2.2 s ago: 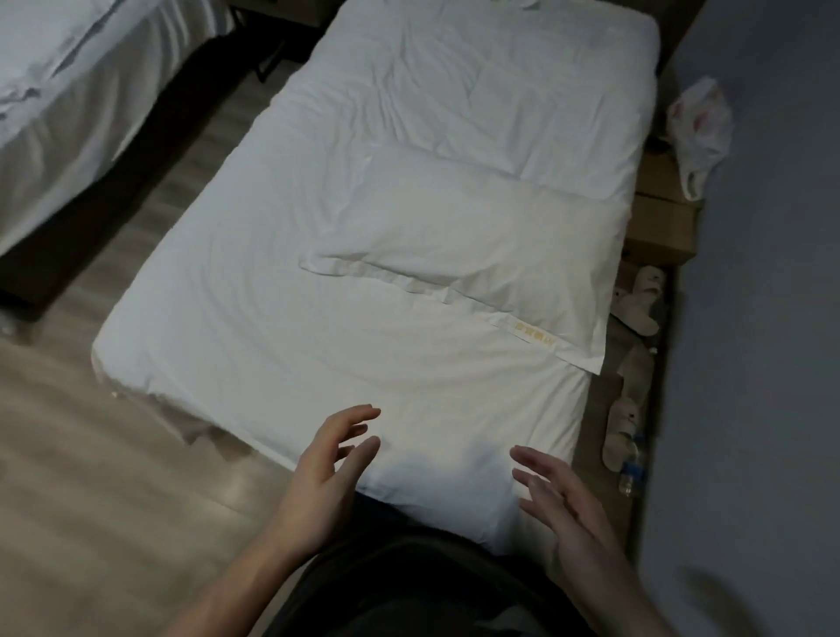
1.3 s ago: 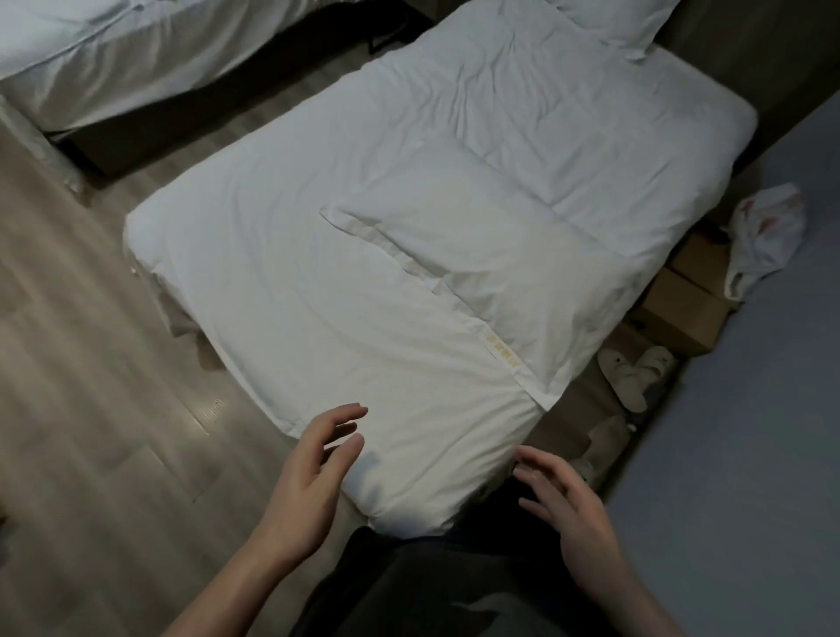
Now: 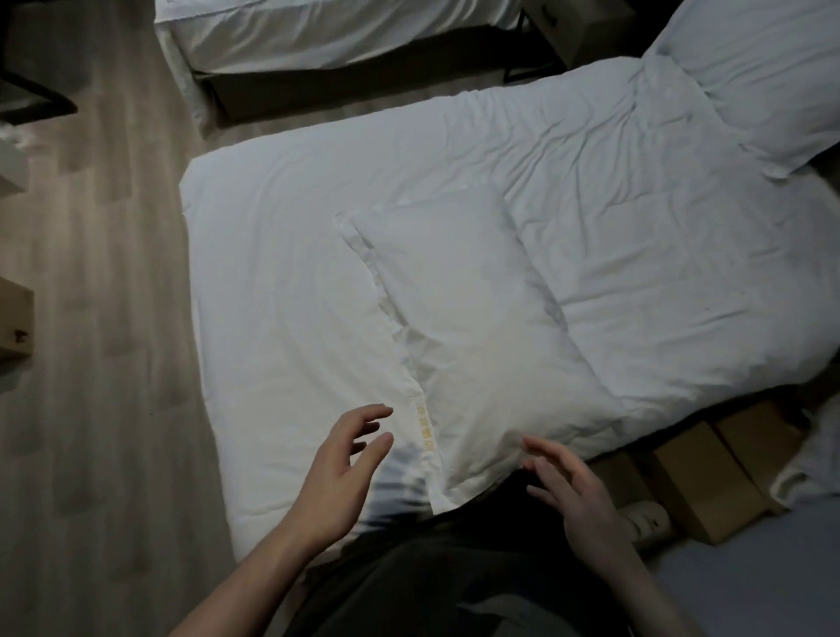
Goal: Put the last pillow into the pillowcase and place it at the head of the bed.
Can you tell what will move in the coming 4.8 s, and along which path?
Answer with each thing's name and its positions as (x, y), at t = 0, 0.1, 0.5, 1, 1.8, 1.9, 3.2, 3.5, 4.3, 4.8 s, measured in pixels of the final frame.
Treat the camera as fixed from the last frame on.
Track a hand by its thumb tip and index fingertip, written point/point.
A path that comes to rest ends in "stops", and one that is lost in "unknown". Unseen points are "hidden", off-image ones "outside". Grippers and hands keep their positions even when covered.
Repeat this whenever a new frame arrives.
white pillow in pillowcase: (475, 328) (475, 328) (475, 328) (475, 328) (482, 316) (488, 309) (507, 333) (513, 337) (494, 347) (514, 347)
left hand: (385, 434)/(392, 413) (405, 409)/(409, 392) (466, 380)/(458, 378) (480, 376)/(457, 384) (517, 374)/(484, 387) (529, 381)/(501, 387) (541, 304)/(540, 306) (535, 306)/(546, 288) (494, 320)/(503, 319) (490, 292)/(488, 281)
right hand: (531, 453)/(523, 441) (544, 429)/(536, 419) (591, 370)/(581, 363) (589, 350)/(588, 347) (551, 331)/(548, 330) (563, 332)/(560, 323) (605, 371)/(607, 363) (605, 370)/(607, 367) (614, 407)/(633, 411) (665, 369)/(690, 378)

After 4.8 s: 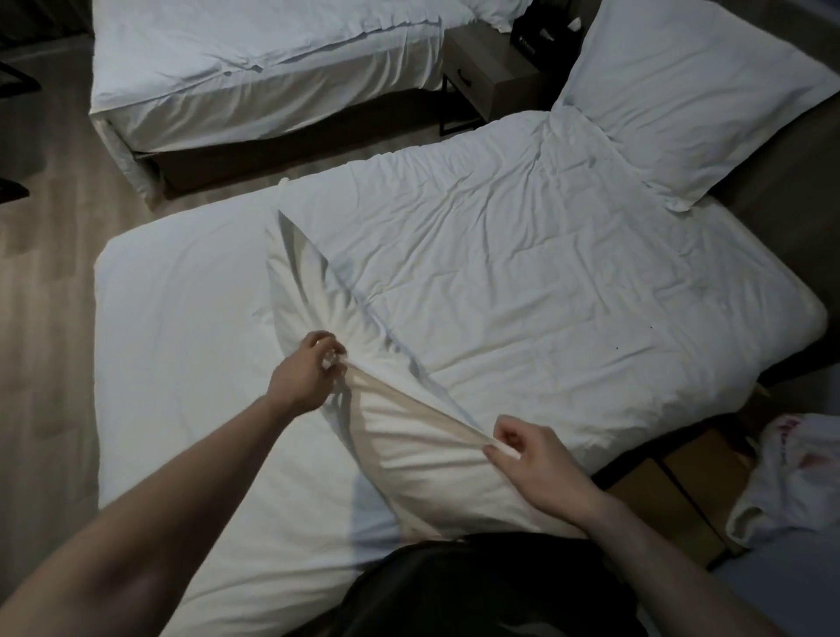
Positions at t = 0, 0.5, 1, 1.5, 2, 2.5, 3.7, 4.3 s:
white pillow in pillowcase: (394, 414) (511, 365) (637, 298) (623, 311) (634, 305) (687, 309) (759, 251) outside
left hand: (340, 367)/(341, 354) (460, 245)/(456, 258) (618, 246)/(614, 256) (574, 282)/(566, 259) (543, 245)/(546, 247) (627, 221)/(618, 233) (701, 163)/(696, 177) outside
right hand: (487, 445)/(511, 452) (621, 330)/(652, 339) (712, 299)/(717, 270) (726, 281)/(724, 299) (751, 259)/(765, 283) (777, 284)/(793, 291) outside outside

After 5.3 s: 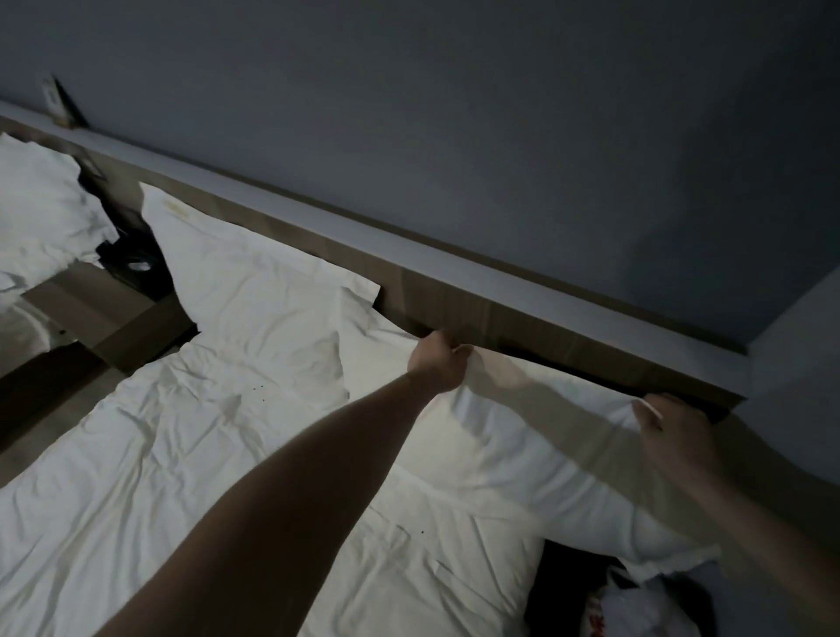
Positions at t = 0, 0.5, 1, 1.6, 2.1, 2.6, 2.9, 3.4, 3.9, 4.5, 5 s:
white pillow in pillowcase: (518, 447) (533, 444) (528, 444) (535, 434) (533, 439) (501, 441) (490, 434) (487, 426) (534, 437) (525, 440) (515, 436)
left hand: (469, 345)/(459, 353) (493, 341)/(490, 343) (484, 343)/(481, 341) (472, 329)/(472, 325) (464, 346)/(461, 329) (404, 314)/(407, 315) (393, 333)/(398, 305) (388, 319)/(390, 286) (441, 396)/(445, 350) (418, 421)/(423, 381) (394, 504)/(397, 463)
right hand: (641, 406)/(641, 425) (662, 415)/(650, 427) (631, 416)/(624, 418) (695, 429)/(685, 428) (613, 420)/(617, 397) (514, 387)/(515, 360) (515, 364)/(511, 361) (514, 366)/(506, 353) (641, 461)/(672, 441) (609, 476)/(625, 450) (598, 498)/(618, 470)

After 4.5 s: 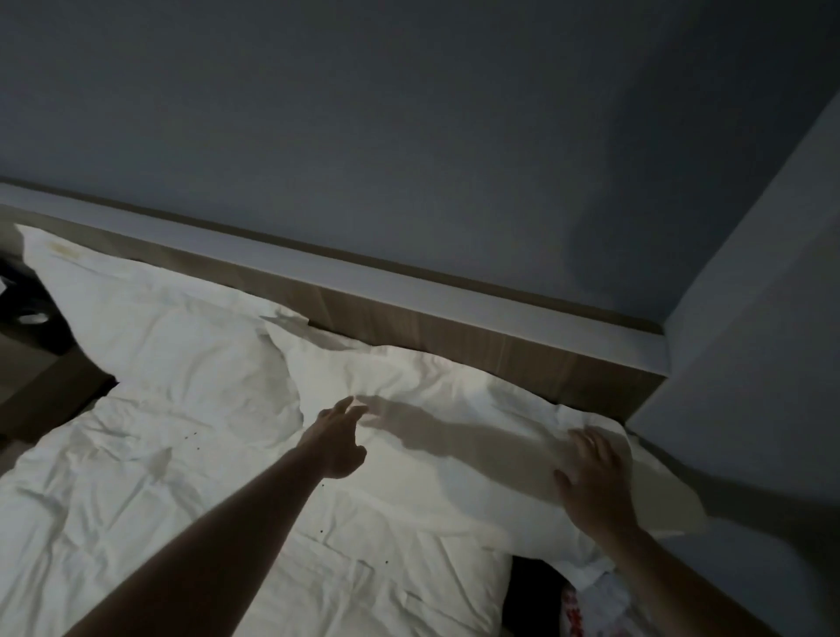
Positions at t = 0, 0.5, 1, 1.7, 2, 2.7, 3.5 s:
white pillow in pillowcase: (475, 449) (466, 447) (462, 461) (481, 452) (476, 455) (479, 467) (449, 458)
left hand: (360, 449)/(364, 405) (341, 547)/(343, 500) (389, 501)/(390, 456) (432, 413)/(431, 365) (449, 406)/(448, 371) (409, 378)/(410, 376) (334, 348)/(332, 330)
right hand: (559, 473)/(572, 443) (552, 497)/(568, 464) (575, 464)/(572, 453) (690, 455)/(677, 445) (677, 450)/(664, 440) (596, 440)/(610, 417) (459, 387)/(455, 386)

